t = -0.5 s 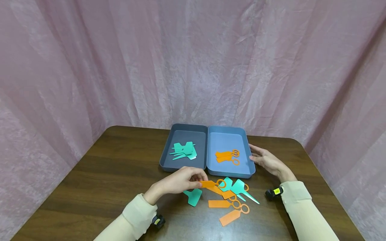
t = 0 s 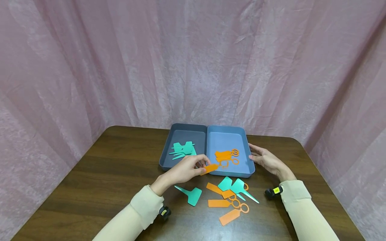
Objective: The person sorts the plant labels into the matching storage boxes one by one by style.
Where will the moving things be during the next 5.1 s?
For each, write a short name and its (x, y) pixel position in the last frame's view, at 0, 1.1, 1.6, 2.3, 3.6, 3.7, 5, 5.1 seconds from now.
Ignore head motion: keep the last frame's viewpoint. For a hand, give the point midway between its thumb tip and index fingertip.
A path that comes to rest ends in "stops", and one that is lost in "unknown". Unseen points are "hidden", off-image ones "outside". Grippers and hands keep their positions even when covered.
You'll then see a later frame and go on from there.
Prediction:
orange ring-top plant label: (215, 167) (223, 147) (226, 144) (228, 141) (227, 155) stops
left hand: (207, 168) (215, 149) (219, 145) (222, 140) (220, 142) (219, 143) (199, 174) (198, 176)

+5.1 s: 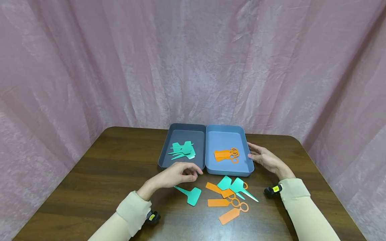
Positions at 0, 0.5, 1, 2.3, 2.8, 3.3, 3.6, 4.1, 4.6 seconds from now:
green T-shaped plant label: (192, 195) (192, 195) (193, 196) (193, 193) (194, 188) (192, 181) (191, 180) (190, 171) (188, 155)
left hand: (197, 176) (195, 183) (195, 188) (193, 189) (194, 183) (191, 176) (190, 175) (188, 167) (185, 151)

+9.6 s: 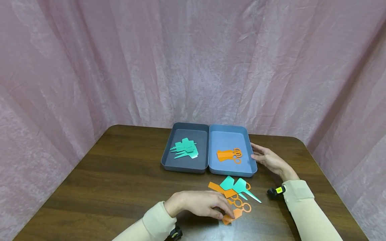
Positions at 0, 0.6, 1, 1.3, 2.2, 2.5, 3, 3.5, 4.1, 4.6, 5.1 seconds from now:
orange ring-top plant label: (236, 214) (226, 209) (214, 202) (204, 198) (214, 194) (217, 184) (219, 176) (225, 159) (229, 148) (233, 143) (236, 141)
orange ring-top plant label: (230, 202) (230, 202) (221, 197) stops
left hand: (226, 217) (213, 213) (203, 201) (198, 195) (203, 190) (208, 182) (211, 175) (217, 160) (222, 148) (226, 144) (229, 140)

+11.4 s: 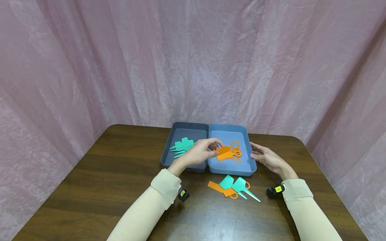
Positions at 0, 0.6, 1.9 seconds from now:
orange ring-top plant label: (227, 149) (231, 142) (227, 150)
left hand: (220, 150) (225, 143) (225, 138)

